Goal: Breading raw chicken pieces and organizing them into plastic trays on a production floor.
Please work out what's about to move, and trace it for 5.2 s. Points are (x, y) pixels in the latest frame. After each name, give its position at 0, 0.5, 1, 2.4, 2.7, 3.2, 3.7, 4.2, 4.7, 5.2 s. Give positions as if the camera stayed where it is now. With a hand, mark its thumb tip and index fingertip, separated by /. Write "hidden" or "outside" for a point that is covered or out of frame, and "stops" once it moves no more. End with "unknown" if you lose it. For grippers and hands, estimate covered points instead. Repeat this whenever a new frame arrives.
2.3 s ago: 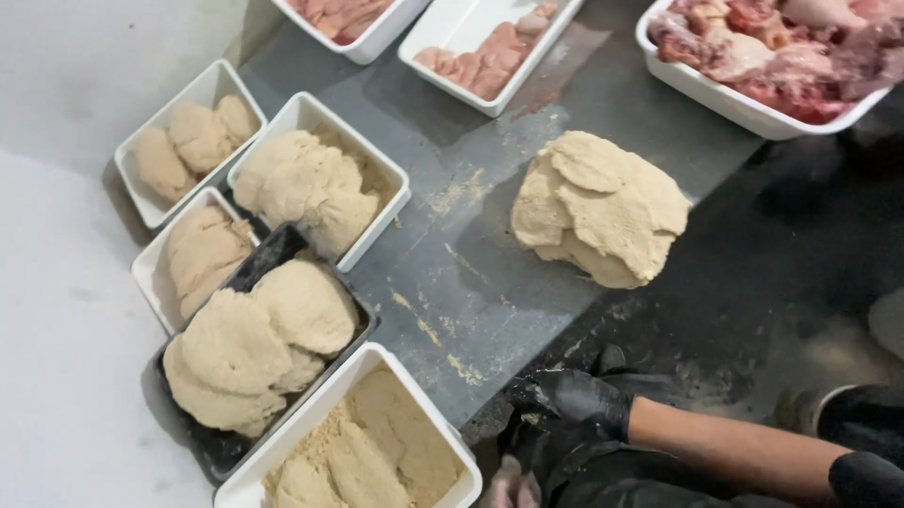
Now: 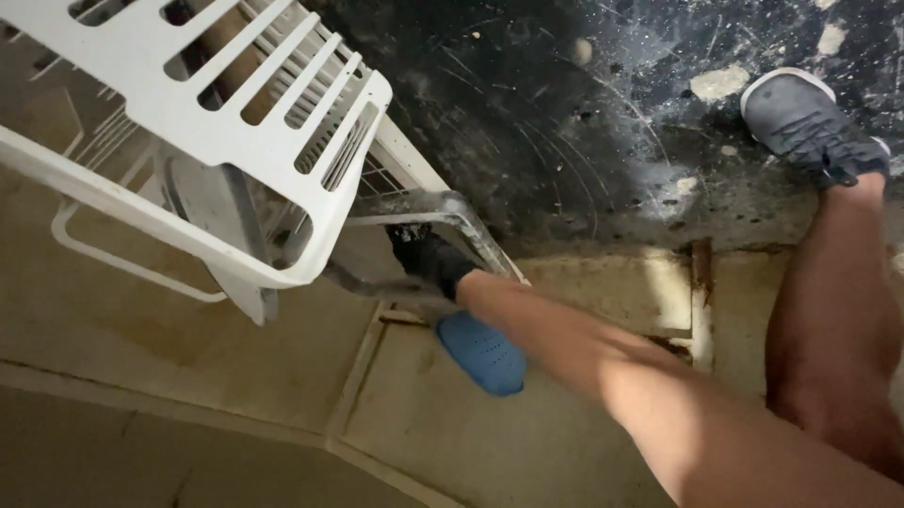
shallow white tray: (384, 254) (382, 261) (396, 257) hidden hidden hidden hidden hidden outside outside
right hand: (417, 241)/(394, 229) (403, 265)/(392, 251) (410, 285)/(403, 269) unknown

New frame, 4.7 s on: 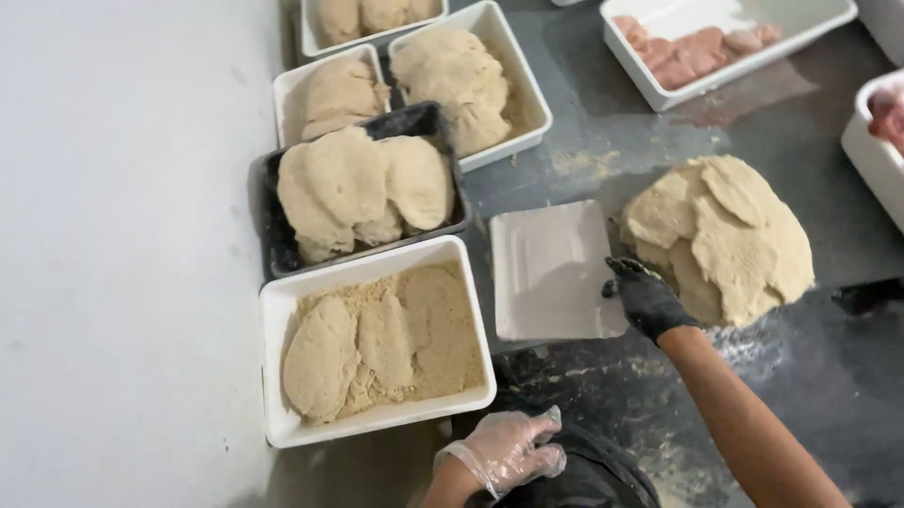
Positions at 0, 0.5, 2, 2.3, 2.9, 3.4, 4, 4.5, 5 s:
shallow white tray: (555, 272) (546, 246) (543, 256) stops
breaded chicken cutlet: (438, 325) (438, 325) (388, 306) (340, 303) (521, 228) (523, 253) (494, 241) stops
breaded chicken cutlet: (384, 339) (384, 339) (384, 339) (384, 339) (384, 339) (384, 339) (384, 339) (389, 322) (338, 345)
left hand: (556, 451)/(561, 427) (336, 281)/(345, 280) (359, 352)/(354, 353) (356, 347)/(325, 339) (521, 268)/(517, 268) (529, 263)/(529, 276) (477, 287)/(473, 273) (339, 364)/(329, 358) (313, 376)/(316, 366)
right hand: (616, 291)/(600, 293) (565, 316)/(560, 294) (385, 296)/(384, 277) (367, 296)/(355, 299) (511, 181)/(504, 161) (499, 226)/(494, 218) (461, 216)/(454, 209) (383, 294)/(393, 282) (349, 330)/(339, 321)

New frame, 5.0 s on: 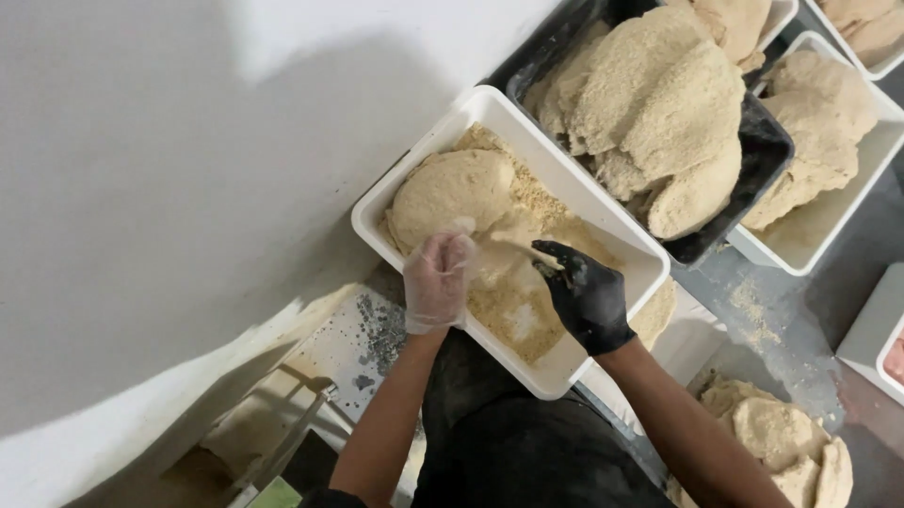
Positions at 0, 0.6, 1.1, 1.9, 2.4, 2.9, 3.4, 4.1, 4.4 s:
breaded chicken cutlet: (508, 251) (763, 371) (614, 344) (606, 347) stops
breaded chicken cutlet: hidden (503, 251) (503, 251) (503, 251) (503, 241) (519, 246) (798, 316) (671, 317) (675, 319)
left hand: (465, 249)/(461, 233) (704, 385)/(683, 325) (597, 356)/(582, 344) (719, 436)/(701, 382) (480, 271)/(479, 249) (470, 263)/(475, 247) (491, 261)/(484, 253) (516, 268)/(504, 255) (494, 260)/(480, 254)
right hand: (541, 259)/(540, 240) (782, 378)/(781, 367) (641, 333)/(641, 335) (690, 302)/(700, 283) (524, 230)/(544, 212) (537, 249)/(543, 227) (824, 327)/(854, 305) (700, 338)/(702, 328) (699, 332)/(714, 329)

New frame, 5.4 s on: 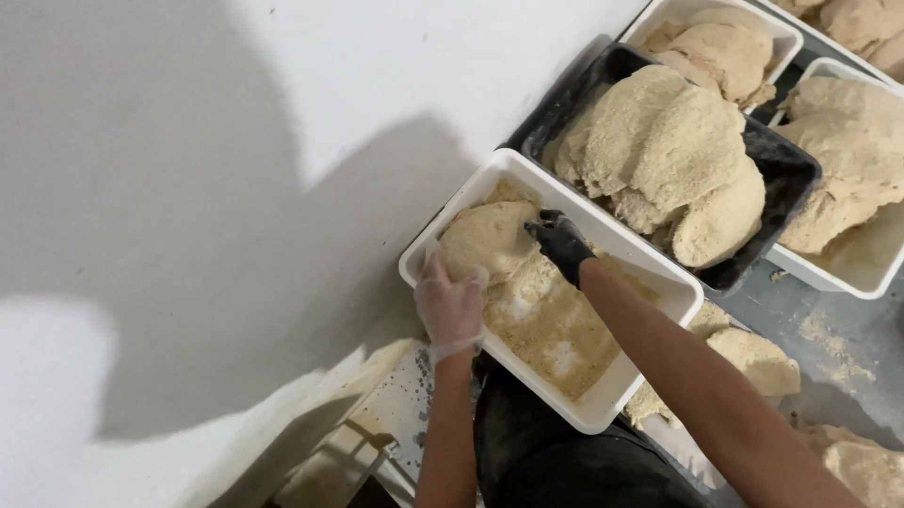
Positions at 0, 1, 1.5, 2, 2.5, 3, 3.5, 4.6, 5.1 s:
breaded chicken cutlet: (489, 240) (497, 239) (582, 227) (863, 402) (749, 424) (748, 435) (748, 435) hidden hidden
breaded chicken cutlet: hidden (458, 230) (467, 239) (599, 296) (631, 308) (639, 316) (810, 407) (729, 413) (729, 413)
left hand: (479, 270)/(447, 252) (466, 244)/(437, 212) (470, 238)/(439, 209) (587, 303)/(578, 279) (610, 324)/(601, 282) (617, 327)/(619, 295) (810, 411)/(813, 378) (687, 347)/(635, 273) (492, 256)/(457, 234)
right hand: (526, 224)/(541, 213) (503, 210)/(514, 194) (592, 243)/(583, 210) (865, 425)/(842, 398) (762, 380)/(745, 361) (753, 385)/(735, 363) (832, 413)/(824, 385) (712, 352)/(718, 336) (515, 230)/(527, 219)

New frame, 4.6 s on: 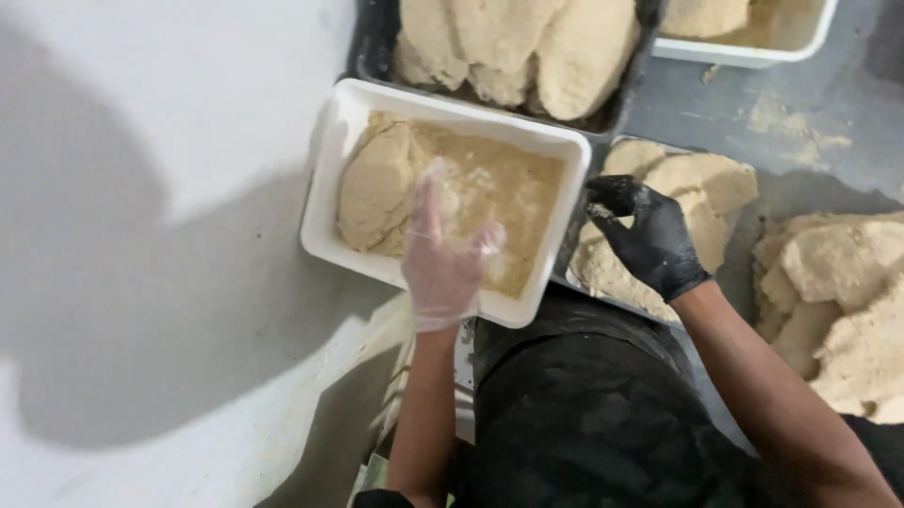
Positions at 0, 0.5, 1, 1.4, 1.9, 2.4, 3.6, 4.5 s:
breaded chicken cutlet: (376, 186) (373, 174) (356, 173) (360, 183) (427, 179) (691, 244) (705, 210) hidden
breaded chicken cutlet: hidden hidden hidden hidden (338, 200) (469, 226) (752, 308) (890, 292)
left hand: (505, 229)/(437, 176) (360, 202)/(327, 194) (342, 200)/(319, 191) (334, 214)/(323, 202) (319, 233)/(303, 207) (402, 242)/(394, 219) (634, 283)/(660, 263) outside
right hand: (585, 210)/(589, 190) (389, 162)/(404, 144) (339, 160)/(352, 147) (381, 148)/(382, 154) (452, 179)/(445, 148) (700, 246)/(699, 229) (655, 307)/(664, 254) (690, 327)/(673, 322)

